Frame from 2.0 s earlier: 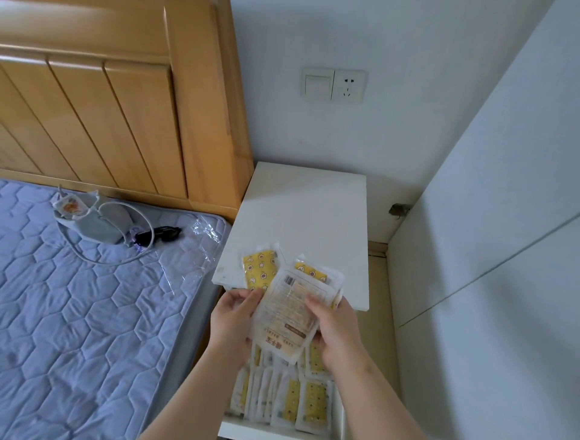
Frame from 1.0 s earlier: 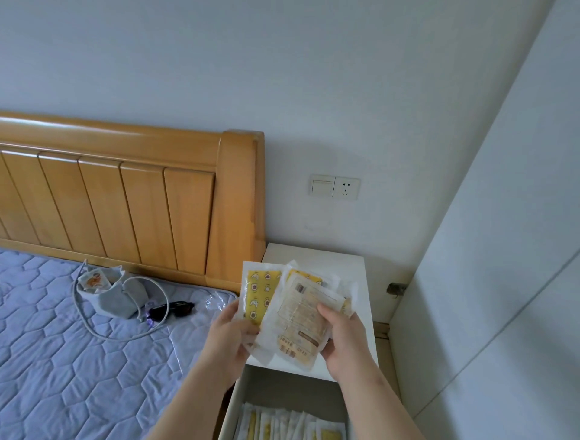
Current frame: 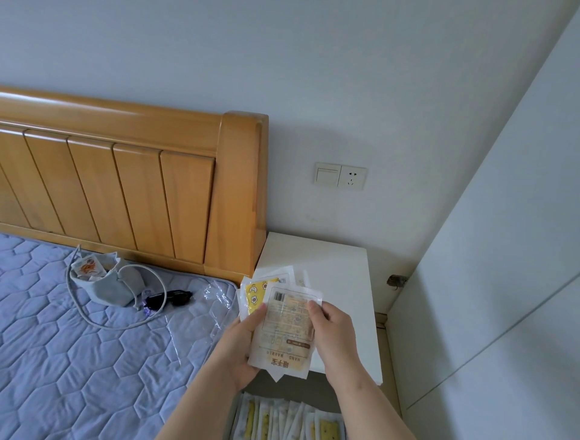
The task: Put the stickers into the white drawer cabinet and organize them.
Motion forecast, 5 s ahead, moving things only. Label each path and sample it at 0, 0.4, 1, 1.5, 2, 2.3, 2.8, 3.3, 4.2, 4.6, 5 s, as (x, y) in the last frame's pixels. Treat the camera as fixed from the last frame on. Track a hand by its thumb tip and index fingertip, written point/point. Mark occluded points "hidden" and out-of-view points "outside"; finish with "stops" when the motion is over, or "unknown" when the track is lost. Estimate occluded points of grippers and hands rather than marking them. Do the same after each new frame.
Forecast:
bunch of yellow and white sticker packs: (281, 325) (273, 312) (277, 326) (278, 377) (285, 421) (282, 405) (281, 408) (282, 395) (293, 371) (287, 372) (288, 377)
left hand: (270, 309)/(280, 310) (258, 307)/(263, 307) (261, 312)/(266, 312) (252, 350)/(266, 356) (273, 401)/(271, 403) (265, 383)/(269, 385) (268, 393)/(265, 387) (251, 389)/(249, 376) (270, 377)/(271, 373) (272, 358)/(275, 363) (274, 363)/(273, 361)
right hand: (310, 299)/(299, 313) (354, 275)/(337, 280) (290, 317)/(312, 282) (285, 371)/(297, 360) (285, 417)/(290, 406) (286, 401)/(287, 390) (283, 405)/(284, 392) (290, 391)/(295, 381) (296, 364)/(305, 361) (288, 363)/(293, 360) (294, 373)/(298, 365)

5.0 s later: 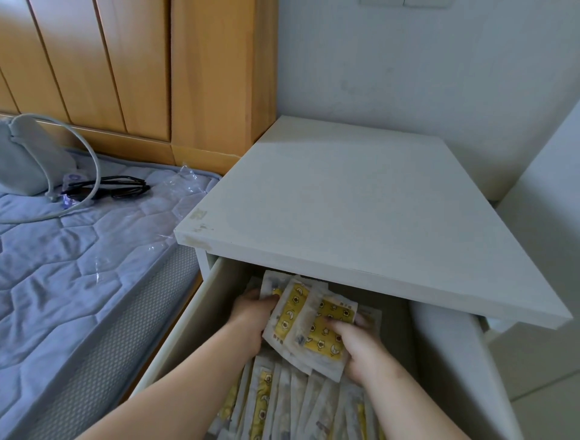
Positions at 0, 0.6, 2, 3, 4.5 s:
left hand: (283, 296)/(281, 294) (267, 308)/(267, 302) (298, 344)/(305, 318) (288, 332)/(293, 306) unknown
right hand: (320, 320)/(326, 308) (322, 311)/(329, 303) (337, 335)/(378, 313) (319, 321)/(329, 323) unknown

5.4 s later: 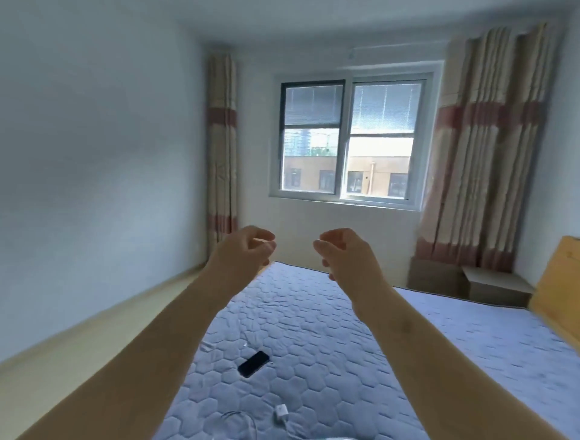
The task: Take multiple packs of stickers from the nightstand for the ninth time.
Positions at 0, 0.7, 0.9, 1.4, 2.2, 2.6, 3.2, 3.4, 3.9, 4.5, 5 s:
left hand: (272, 241)/(277, 238) (57, 287)/(65, 284) (36, 293)/(43, 289) (25, 266)/(29, 265) (126, 232)/(128, 232) (167, 220)/(169, 219) (221, 211)/(222, 211) (232, 210)/(232, 209) (261, 209)/(262, 209) (299, 210)/(300, 210) (331, 216)/(332, 216)
right hand: (315, 239)/(318, 236) (110, 285)/(111, 286) (83, 290)/(84, 290) (48, 274)/(46, 273) (136, 234)/(135, 233) (172, 221)/(171, 221) (224, 213)/(223, 212) (235, 213)/(235, 212) (265, 212)/(264, 212) (301, 213)/(301, 212) (332, 217)/(331, 216)

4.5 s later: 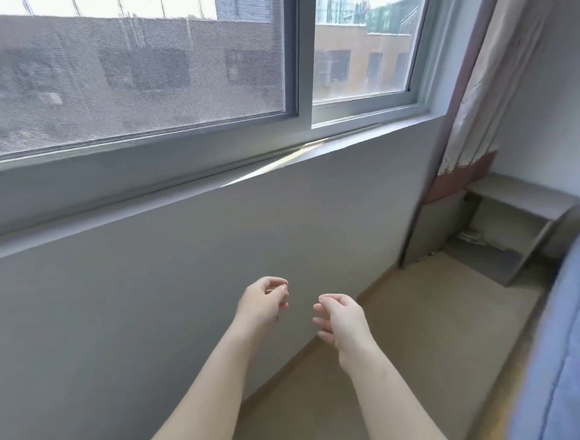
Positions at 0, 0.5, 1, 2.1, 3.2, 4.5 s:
left hand: (282, 286)/(290, 285) (377, 215)/(382, 215) (439, 199)/(444, 199) (503, 168)/(507, 167) (464, 241)/(464, 240) (464, 251)/(458, 241)
right hand: (322, 299)/(318, 299) (395, 221)/(392, 220) (455, 206)/(452, 204) (516, 172)/(515, 171) (474, 250)/(473, 250) (463, 244)/(467, 238)

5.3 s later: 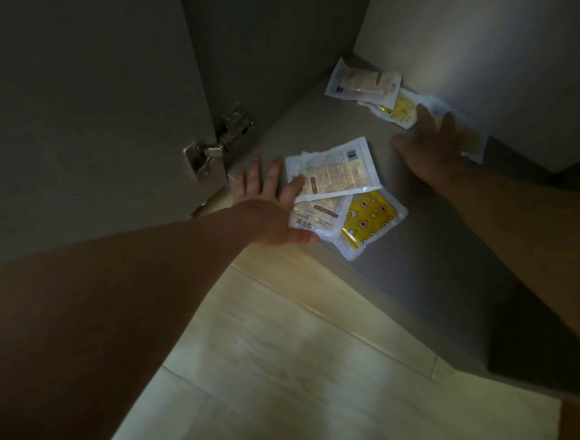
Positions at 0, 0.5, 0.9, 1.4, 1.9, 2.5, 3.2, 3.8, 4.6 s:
bunch of yellow and white sticker packs: (346, 191) (350, 194) (355, 170) (347, 219) (331, 287) (299, 300) (283, 307) (295, 310) (248, 309)
left hand: (314, 232)/(299, 167) (314, 234)/(302, 171) (314, 234)/(298, 170) (319, 246)/(294, 184) (274, 310)/(279, 265) (273, 318)/(245, 254) (237, 285)/(224, 258) (305, 287)/(281, 274) (234, 273)/(225, 262)
right hand: (386, 132)/(414, 108) (350, 110)/(372, 94) (347, 173)/(348, 151) (309, 275)/(325, 223) (277, 347)/(280, 313) (328, 296)/(355, 242) (301, 319)/(325, 279) (316, 322)/(309, 280) (292, 330)/(322, 283)

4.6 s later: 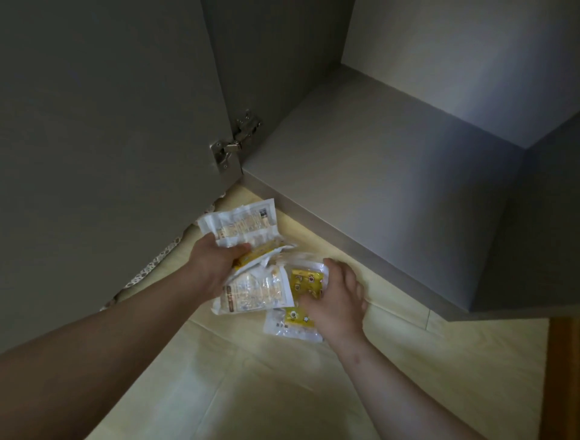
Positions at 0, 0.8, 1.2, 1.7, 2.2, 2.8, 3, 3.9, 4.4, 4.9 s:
bunch of yellow and white sticker packs: (265, 270) (271, 257) (272, 275) (276, 282) (278, 281) (279, 264) (278, 266) (293, 259) (288, 259) (276, 277)
left hand: (252, 245)/(243, 239) (269, 246)/(269, 229) (269, 274)/(274, 257) (281, 243)/(258, 239) (241, 220)/(212, 216) (250, 250)/(237, 236) (251, 245)/(260, 241) (257, 231)/(255, 228) (248, 248)/(238, 224) (273, 271)/(272, 229)
right hand: (302, 289)/(324, 252) (309, 277)/(299, 278) (321, 242)/(289, 245) (289, 273)/(288, 255) (283, 269)/(279, 256) (283, 265)/(289, 251) (296, 266)/(299, 255) (322, 269)/(321, 264) (324, 253)/(324, 247) (290, 256)/(299, 249)

